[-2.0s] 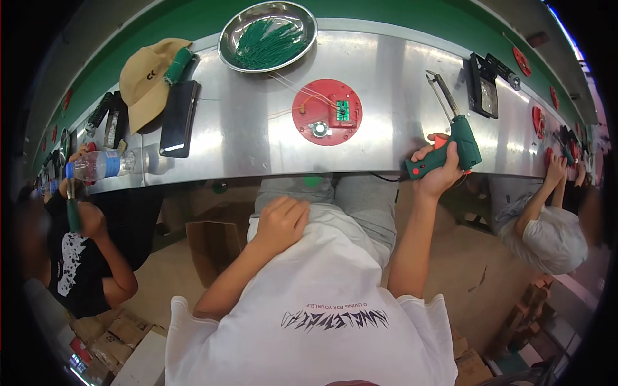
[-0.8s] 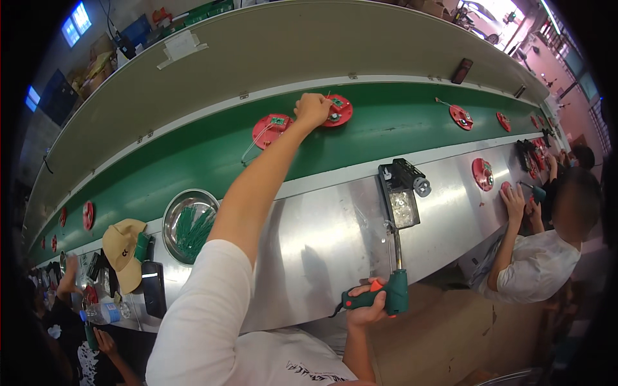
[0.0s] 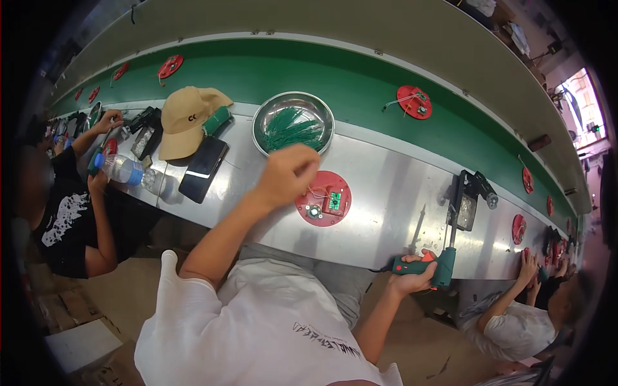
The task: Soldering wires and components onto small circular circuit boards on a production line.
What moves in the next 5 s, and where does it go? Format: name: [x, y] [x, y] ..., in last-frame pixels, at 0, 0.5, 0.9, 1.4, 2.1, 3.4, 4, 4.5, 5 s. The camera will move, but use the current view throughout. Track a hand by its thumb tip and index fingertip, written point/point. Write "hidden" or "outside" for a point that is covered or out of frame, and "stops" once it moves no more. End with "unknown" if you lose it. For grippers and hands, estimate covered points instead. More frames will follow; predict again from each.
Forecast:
green soldering gun: [440, 266] [441, 266] [440, 261] [439, 267] [384, 278] [399, 279] [382, 278] [382, 278] [402, 271]
thin green wire: hidden hidden hidden [290, 119] [327, 199] [322, 195] [331, 205] stops
left hand: [316, 166]/[316, 163] [295, 130]/[293, 129] [295, 124]/[298, 120] [290, 122]/[293, 117] [317, 206]/[322, 200] [311, 201]/[317, 192] [322, 209]/[328, 201] stops
right hand: [437, 264]/[428, 252] [438, 264]/[427, 253] [435, 260]/[427, 250] [436, 265]/[425, 254] [360, 279]/[367, 267] [383, 285]/[385, 265] [358, 281]/[370, 262] [357, 279]/[366, 266] [384, 276]/[386, 256]

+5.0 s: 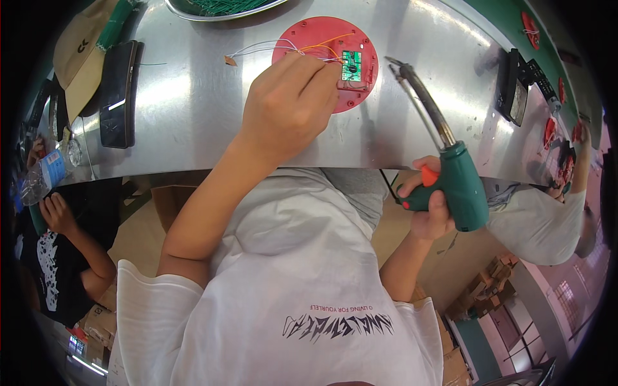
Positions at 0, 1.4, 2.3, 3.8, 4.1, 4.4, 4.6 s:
green soldering gun: [460, 186] [463, 137] [473, 155] [477, 129] [480, 149] [496, 159] [493, 161]
red disc with circuit board: [324, 65] [358, 85] [521, 30] stops
red disc with circuit board: hidden hidden hidden [314, 71] [323, 69] [346, 72] [347, 74]
left hand: [325, 84]/[334, 70] [371, 120]/[402, 91] unknown
right hand: [437, 194]/[432, 155] [459, 135]/[448, 119] [469, 155]/[453, 132] [487, 132]/[467, 115] [484, 147]/[463, 129] [499, 156]/[480, 135] [498, 156]/[479, 138]

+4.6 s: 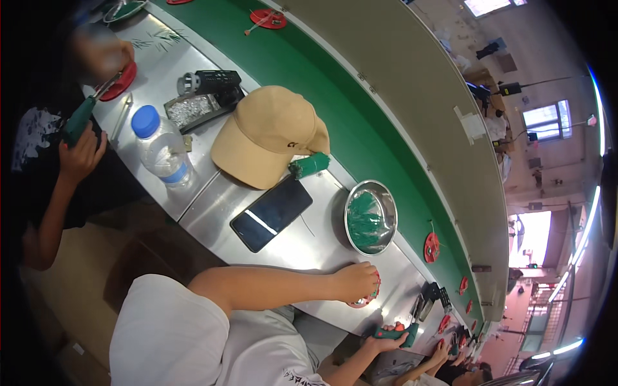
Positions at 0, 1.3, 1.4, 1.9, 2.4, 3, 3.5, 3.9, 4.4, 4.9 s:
green soldering gun: [407, 335] [404, 333] [404, 337] [401, 334] [399, 332] [396, 329] [381, 344] [370, 351] [377, 348] [383, 350]
thin green wire: hidden hidden hidden hidden [371, 218] [396, 203] [371, 297] [364, 293] stops
left hand: [364, 293]/[366, 288] [356, 289]/[366, 288] [352, 290]/[363, 290] [372, 231]/[378, 226] [372, 220]/[371, 215] [394, 203]/[395, 201] [367, 292]/[373, 291] [358, 294]/[361, 294] stops
right hand: [410, 332]/[400, 324] [405, 335]/[398, 323] [403, 337]/[397, 324] [399, 333]/[393, 321] [398, 332]/[392, 321] [393, 328]/[390, 319] [370, 342]/[374, 331] [354, 349]/[357, 345] [366, 350]/[366, 339] [373, 352]/[370, 340]

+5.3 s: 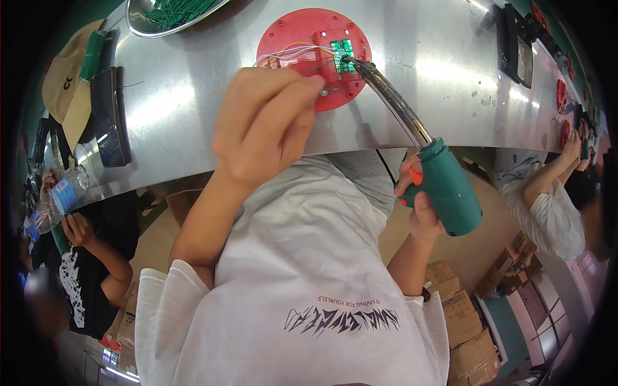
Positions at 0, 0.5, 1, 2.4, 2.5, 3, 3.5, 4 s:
green soldering gun: [447, 185] [439, 182] [485, 193] [496, 130] [495, 128] [479, 111] [495, 112] [489, 108]
red disc with circuit board: [314, 60] [314, 60] [324, 57] outside hidden hidden hidden hidden
left hand: [307, 86]/[314, 78] [320, 75]/[325, 66] [327, 79]/[331, 67] [368, 21]/outside outside unknown
right hand: [415, 192]/[420, 159] [400, 184]/[412, 160] [466, 197]/[459, 162] [495, 126]/[477, 101] [494, 127]/[477, 102] [473, 108]/[468, 95] [490, 100]/[477, 88] [482, 102]/[471, 90]

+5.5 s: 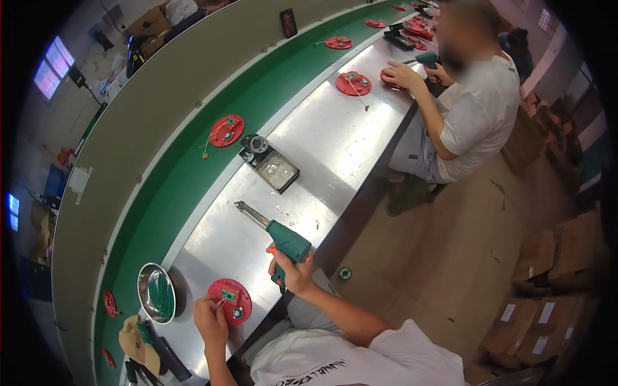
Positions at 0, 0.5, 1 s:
green soldering gun: [287, 242] [291, 246] [307, 225]
red disc with circuit board: [230, 301] [221, 313] [205, 314]
left hand: [218, 307]/[215, 308] [227, 322]/[214, 310] [218, 305]/[211, 303]
right hand: [277, 252]/[272, 247] [284, 253]/[275, 249] [302, 227]/[289, 227]

